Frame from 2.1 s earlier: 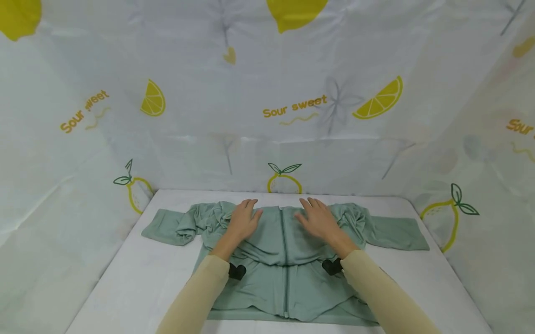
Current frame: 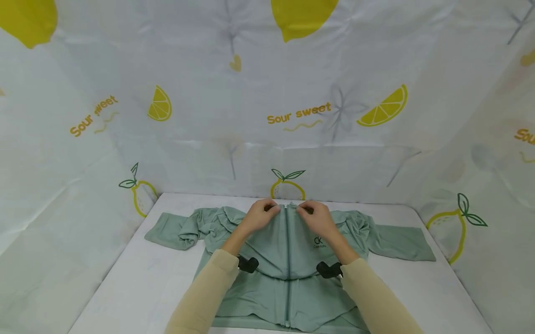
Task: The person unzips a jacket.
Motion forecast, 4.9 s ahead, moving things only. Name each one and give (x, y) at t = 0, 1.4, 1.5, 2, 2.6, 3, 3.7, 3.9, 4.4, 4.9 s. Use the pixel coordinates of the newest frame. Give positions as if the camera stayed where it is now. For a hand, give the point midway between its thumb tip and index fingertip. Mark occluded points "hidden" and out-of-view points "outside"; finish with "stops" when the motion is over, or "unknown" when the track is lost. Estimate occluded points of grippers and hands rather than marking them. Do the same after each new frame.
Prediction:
left hand: (286, 210) (292, 220) (292, 220) (293, 220) (290, 216) (276, 209) (292, 225) (290, 224) (269, 210) (291, 231)
right hand: (303, 210) (299, 220) (298, 221) (297, 225) (297, 233) (298, 240) (295, 236) (295, 238) (298, 249) (296, 240)

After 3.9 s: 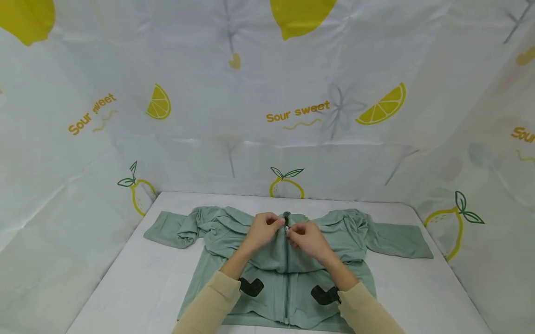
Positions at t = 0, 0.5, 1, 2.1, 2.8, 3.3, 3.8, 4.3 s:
left hand: (289, 222) (269, 208) (290, 229) (278, 227) (281, 227) (259, 222) (284, 244) (279, 236)
right hand: (294, 236) (297, 247) (295, 238) (297, 242) (296, 243) (301, 253) (299, 248) (300, 256)

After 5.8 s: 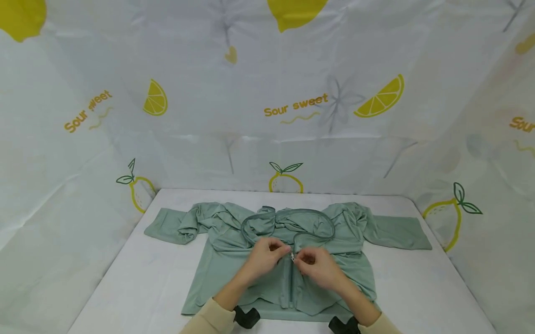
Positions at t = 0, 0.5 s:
left hand: (295, 251) (277, 241)
right hand: (301, 265) (303, 279)

